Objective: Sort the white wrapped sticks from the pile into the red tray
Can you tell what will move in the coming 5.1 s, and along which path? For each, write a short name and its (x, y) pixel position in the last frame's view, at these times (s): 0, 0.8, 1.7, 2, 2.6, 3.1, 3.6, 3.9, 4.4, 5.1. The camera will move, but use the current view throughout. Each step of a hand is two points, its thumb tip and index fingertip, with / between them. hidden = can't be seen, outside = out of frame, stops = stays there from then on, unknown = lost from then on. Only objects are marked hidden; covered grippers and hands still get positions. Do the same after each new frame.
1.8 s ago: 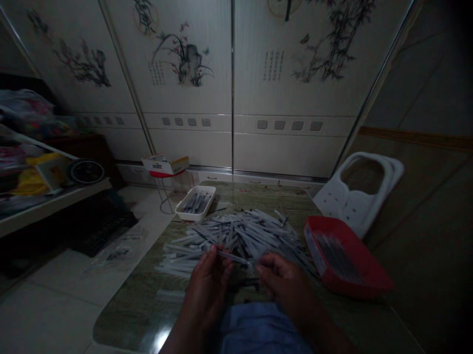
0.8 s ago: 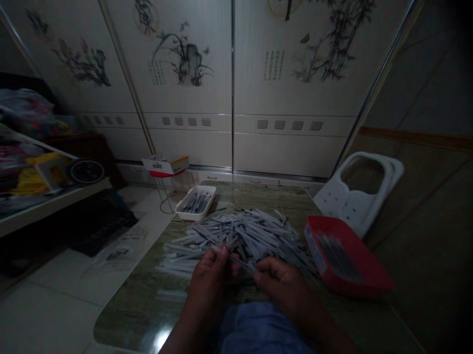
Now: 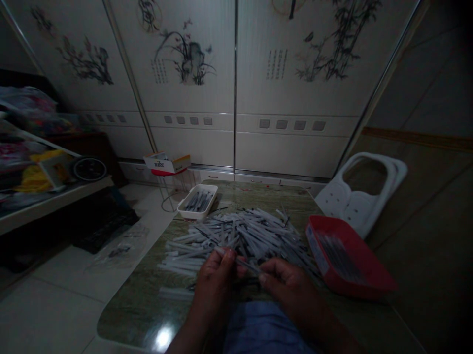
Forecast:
white wrapped stick: (246, 265) (256, 258) (346, 228) (328, 238) hidden hidden hidden hidden hidden hidden
white wrapped stick: hidden hidden hidden hidden hidden hidden (216, 273) (216, 273) (216, 273) (225, 268)
left hand: (234, 250)/(237, 258) (235, 253)/(231, 252) (247, 249)/(246, 254) (233, 244)/(233, 248) (217, 240)/(219, 245) (201, 240)/(203, 244) (200, 245)/(200, 249) (198, 244)/(199, 249) (216, 275)/(218, 277) (216, 274)/(219, 278)
right hand: (262, 276)/(259, 281) (279, 256)/(278, 258) (343, 234)/(341, 229) (328, 241)/(331, 244) (330, 251)/(334, 250) (312, 257)/(311, 260) (276, 281)/(273, 282) (277, 283)/(274, 285) (280, 284)/(278, 288) (280, 268)/(280, 274)

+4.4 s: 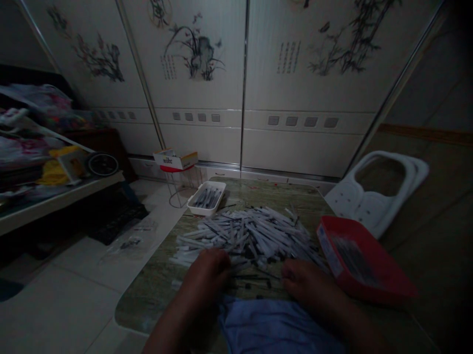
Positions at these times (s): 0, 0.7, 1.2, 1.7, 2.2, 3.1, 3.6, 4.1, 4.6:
white wrapped stick: (235, 267) (236, 264) (244, 255) (264, 259) (261, 266) (254, 255) (258, 258) (272, 260) (271, 261)
left hand: (226, 271)/(229, 273) (226, 270)/(229, 274) (238, 259)/(239, 260) (249, 267)/(252, 267) (251, 271)/(254, 271) (247, 262)/(250, 261) (250, 264)/(253, 265) (255, 268)/(258, 268) (256, 270)/(258, 268)
right hand: (291, 283)/(289, 286) (291, 267)/(292, 273) (302, 247)/(298, 243) (315, 239)/(305, 242) (299, 246)/(289, 251) (270, 285)/(271, 287) (281, 265)/(280, 269) (288, 252)/(283, 252) (285, 254)/(280, 253)

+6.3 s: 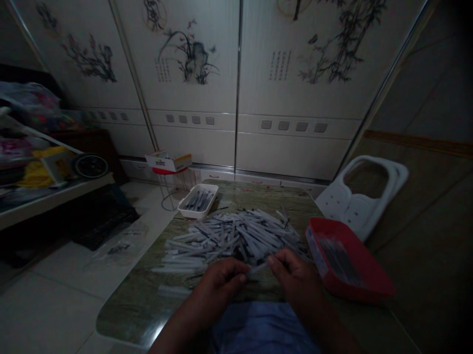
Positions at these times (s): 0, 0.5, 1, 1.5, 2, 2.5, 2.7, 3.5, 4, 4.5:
white wrapped stick: (256, 269) (260, 270) (261, 272) (261, 272) (261, 270) (261, 272) (262, 271) (253, 254) (250, 258) (250, 260)
left hand: (246, 278)/(250, 274) (247, 279)/(250, 275) (249, 280)/(253, 276) (248, 279)/(252, 275) (249, 279)/(253, 275) (250, 280)/(254, 276) (251, 279)/(255, 276) (230, 248)/(231, 262) (237, 250)/(242, 253) (240, 251)/(244, 255)
right hand: (270, 257)/(273, 271) (273, 256)/(278, 279) (276, 254)/(279, 276) (275, 257)/(280, 278) (276, 256)/(282, 278) (272, 259)/(283, 280) (277, 256)/(278, 277) (289, 245)/(285, 264) (274, 255)/(266, 271) (269, 263)/(269, 281)

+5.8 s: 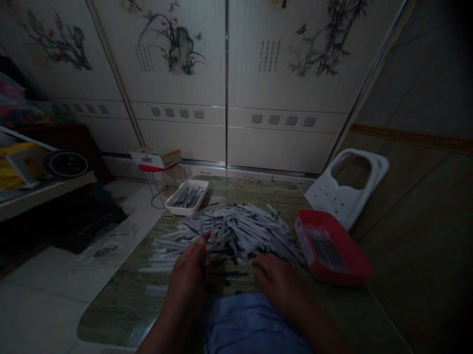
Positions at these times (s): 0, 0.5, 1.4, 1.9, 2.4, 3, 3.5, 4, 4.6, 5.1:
white wrapped stick: (209, 248) (215, 244) (240, 256) (252, 249) (259, 253) (259, 259) (261, 263) (261, 264) (259, 261) (242, 244)
left hand: (206, 239)/(210, 234) (211, 242)/(213, 237) (234, 251)/(237, 247) (247, 260)/(250, 262) (251, 264)/(254, 280) (252, 269)/(254, 284) (254, 275)/(257, 288) (253, 275)/(257, 288) (254, 270)/(257, 284) (245, 254)/(250, 248)
right hand: (260, 270)/(254, 271) (247, 265)/(246, 269) (245, 263)/(243, 258) (272, 237)/(272, 239) (270, 238)/(269, 241) (267, 245)/(267, 251) (268, 250)/(272, 257) (266, 252)/(271, 259) (266, 247)/(267, 253) (244, 269)/(243, 268)

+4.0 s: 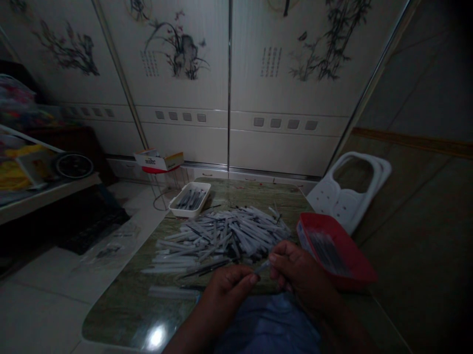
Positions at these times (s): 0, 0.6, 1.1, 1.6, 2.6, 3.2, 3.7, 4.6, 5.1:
white wrapped stick: (264, 266) (262, 264) (244, 246) (319, 224) hidden hidden hidden hidden hidden
left hand: (256, 277)/(260, 291) (257, 272)/(260, 286) (248, 256)/(252, 250) (245, 254)/(242, 247) (222, 244)/(223, 243) (204, 242)/(203, 241) (211, 265)/(216, 267) (216, 261)/(222, 259) (227, 250)/(233, 246)
right hand: (269, 254)/(273, 261) (268, 249)/(270, 255) (247, 271)/(246, 270) (319, 241)/(319, 237) (331, 246)/(331, 258) (272, 261)/(266, 261) (249, 264)/(242, 254) (253, 257)/(249, 261) (247, 264)/(243, 270)

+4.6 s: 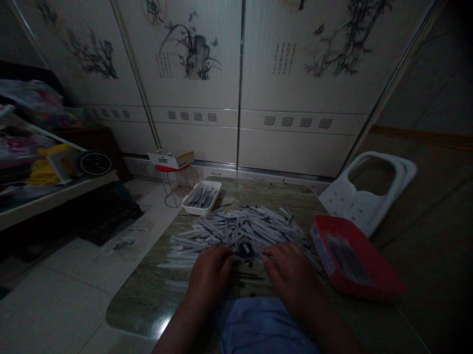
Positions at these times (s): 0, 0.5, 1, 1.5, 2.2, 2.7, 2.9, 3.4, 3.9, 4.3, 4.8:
white wrapped stick: (248, 259) (247, 256) (221, 252) (222, 249) (228, 247) (238, 255) (254, 260) (259, 268) (251, 261) stops
left hand: (229, 259)/(234, 257) (242, 249)/(247, 245) (212, 239)/(213, 240) (214, 240)/(215, 242) (219, 241)/(220, 244) (236, 248)/(237, 252) (246, 253)/(247, 257) (251, 257)/(253, 262) (244, 252)/(247, 255) (243, 249)/(245, 252) (243, 251)/(246, 252)
right hand: (268, 258)/(263, 261) (262, 264)/(258, 269) (280, 281)/(277, 281) (277, 281)/(277, 285) (279, 278)/(280, 281) (277, 275)/(277, 278) (273, 270)/(272, 270) (269, 274)/(273, 272) (296, 272)/(295, 274) (309, 294)/(304, 293) (299, 280)/(295, 279)

